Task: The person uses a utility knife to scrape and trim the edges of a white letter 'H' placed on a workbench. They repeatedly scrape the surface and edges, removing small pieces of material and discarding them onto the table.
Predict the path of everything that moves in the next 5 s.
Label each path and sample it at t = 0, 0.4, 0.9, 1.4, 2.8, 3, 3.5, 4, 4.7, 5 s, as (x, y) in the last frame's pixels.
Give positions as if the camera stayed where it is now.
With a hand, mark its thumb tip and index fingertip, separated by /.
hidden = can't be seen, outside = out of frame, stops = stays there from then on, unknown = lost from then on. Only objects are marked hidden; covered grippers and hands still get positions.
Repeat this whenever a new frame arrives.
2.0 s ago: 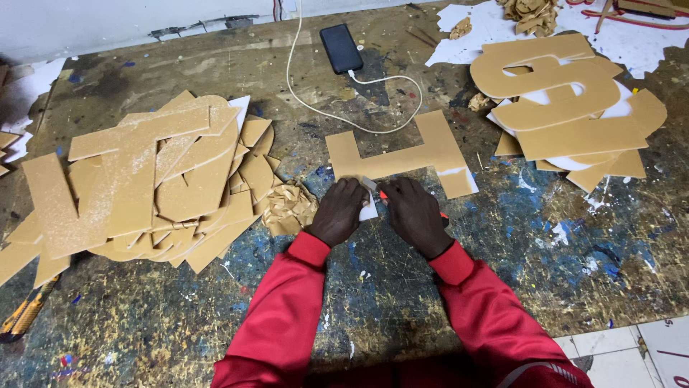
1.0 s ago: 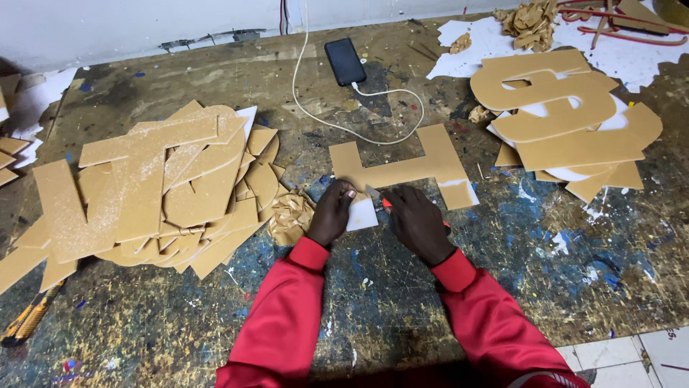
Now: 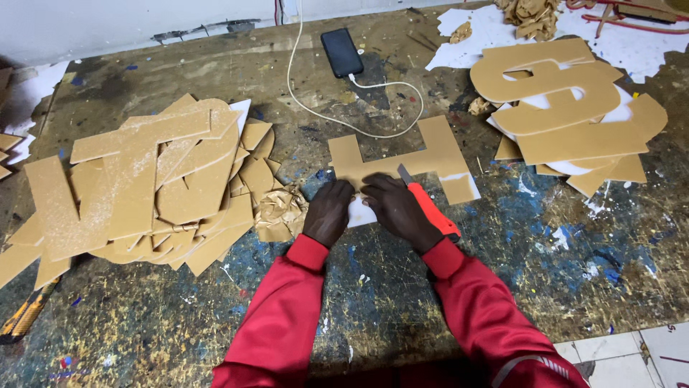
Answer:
white letter H with brown backing paper: (401, 166) (401, 169) (397, 172) (396, 174) (401, 183) stops
strip of brown backing paper: (351, 170) (352, 173) (350, 173) (349, 180) (361, 194) (362, 193) (370, 191) (376, 189) (383, 186) (386, 181)
left hand: (354, 200)/(352, 197) (355, 205)/(357, 199) (353, 204)/(357, 199) (359, 199)/(355, 194) (367, 219)/(358, 178) (367, 219)/(352, 171) (369, 215)/(345, 160) stops
right hand: (367, 202)/(359, 193) (372, 196)/(368, 195) (374, 198)/(368, 195) (363, 205)/(366, 202) (376, 199)/(365, 194) (377, 200)/(366, 188) (372, 189)/(369, 198) (379, 189)/(375, 196) (385, 181)/(383, 194) (400, 181)/(393, 167)

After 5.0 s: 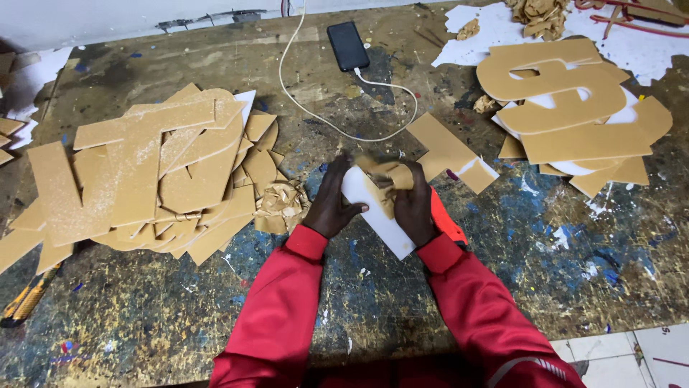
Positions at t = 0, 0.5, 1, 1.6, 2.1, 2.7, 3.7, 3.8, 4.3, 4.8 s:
orange utility knife: (439, 212) (439, 212) (439, 212) (439, 212) (439, 212) (439, 212) (431, 227) (431, 226) (431, 199) (434, 194)
strip of brown backing paper: (390, 176) (410, 163) (393, 185) (388, 179) (393, 180) (367, 187) hidden hidden hidden hidden
left hand: (370, 207)/(353, 158) (397, 218)/(392, 207) (386, 195)/(381, 196) (383, 205)/(373, 182) (385, 205)/(374, 168) (370, 192)/(376, 182) (321, 179)/(300, 149) (316, 174)/(295, 145) (404, 251)/(401, 246) (403, 234)/(404, 230)
right hand: (404, 175)/(398, 162) (411, 165)/(409, 159) (390, 205)/(372, 184) (383, 168)/(399, 195) (392, 178)/(389, 179) (360, 207)/(368, 171) (420, 213)/(432, 189) (428, 210)/(434, 190) (428, 188)/(429, 166) (425, 185)/(429, 168)

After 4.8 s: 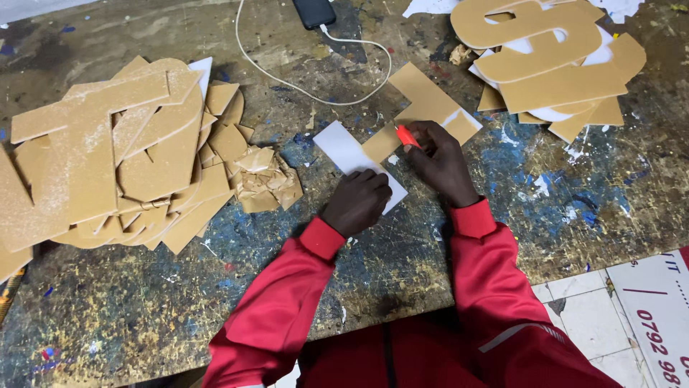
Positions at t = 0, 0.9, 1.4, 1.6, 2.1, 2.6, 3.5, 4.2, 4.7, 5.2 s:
orange utility knife: (417, 149) (407, 171) (409, 170) (407, 172) (409, 175) (409, 173) (416, 173) stops
left hand: (387, 200)/(388, 196) (385, 192)/(382, 193) (385, 193)/(381, 193) (385, 191)/(381, 192) (386, 192)/(381, 192) (386, 189)/(382, 190) (382, 200)/(380, 202) (380, 201)/(383, 203) (381, 199)/(383, 202) (369, 202)/(363, 196)
right hand: (405, 146)/(408, 128) (391, 158)/(389, 142) (390, 159)/(390, 143) (392, 158)/(390, 142) stops

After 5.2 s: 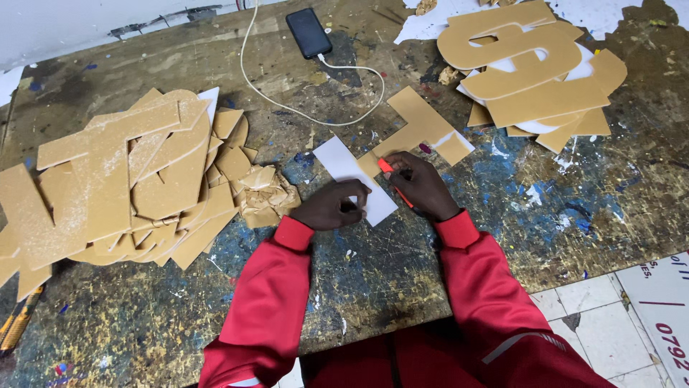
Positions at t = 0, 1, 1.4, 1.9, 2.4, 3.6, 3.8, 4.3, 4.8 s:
orange utility knife: (396, 182) (423, 190) (424, 198) (426, 196) (426, 192) (430, 183) (428, 183) stops
left hand: (365, 215)/(359, 209) (370, 197)/(372, 184) (369, 196)/(375, 184) (368, 196)/(374, 186) (367, 196)/(375, 185) (376, 182)/(374, 178) (372, 169)/(370, 170) (355, 152)/(355, 154) (321, 140)/(330, 140)
right hand: (389, 171)/(387, 159) (411, 194)/(390, 183) (404, 202)/(391, 191) (404, 204)/(391, 194) (405, 200)/(395, 191) (412, 187)/(402, 172) (409, 188)/(400, 175) (405, 186)/(399, 165) (406, 185)/(401, 167)

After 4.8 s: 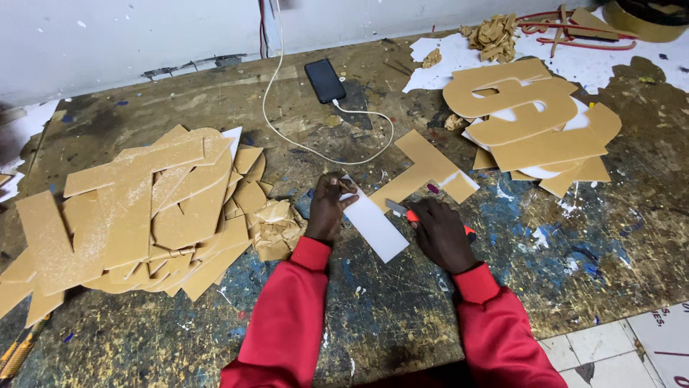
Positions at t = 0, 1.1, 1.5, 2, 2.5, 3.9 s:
left hand: (333, 178)/(342, 178) (322, 192)/(325, 167) (366, 194)/(360, 184) (364, 195)/(362, 187) (364, 196)/(361, 187) (359, 193)/(360, 189)
right hand: (414, 223)/(409, 206) (409, 225)/(401, 211) (405, 226)/(396, 213) (405, 229)/(394, 215) (404, 229)/(395, 215) (410, 225)/(402, 205)

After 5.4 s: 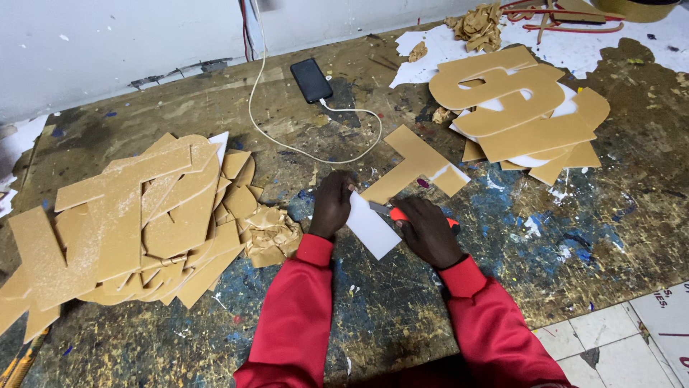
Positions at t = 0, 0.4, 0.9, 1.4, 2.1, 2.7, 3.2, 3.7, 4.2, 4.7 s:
orange utility knife: (415, 218) (416, 216) (415, 217) (413, 217) (412, 218) (413, 217) (413, 218) (415, 234) (407, 240) (407, 240)
left hand: (352, 184)/(351, 184) (337, 195)/(342, 190) (270, 211)/(271, 204) (260, 210)/(269, 208) (255, 207)/(263, 200) (258, 207)/(266, 197) (263, 207)/(273, 192) (362, 206)/(369, 195) (367, 215)/(375, 208) (367, 214)/(376, 211)
right hand: (397, 221)/(390, 203) (399, 219)/(394, 198) (396, 221)/(394, 200) (396, 220)/(392, 200) (395, 221)/(392, 200) (397, 219)/(392, 201) (397, 221)/(392, 202) (395, 232)/(391, 218) (394, 243)/(384, 229) (389, 241)/(382, 227)

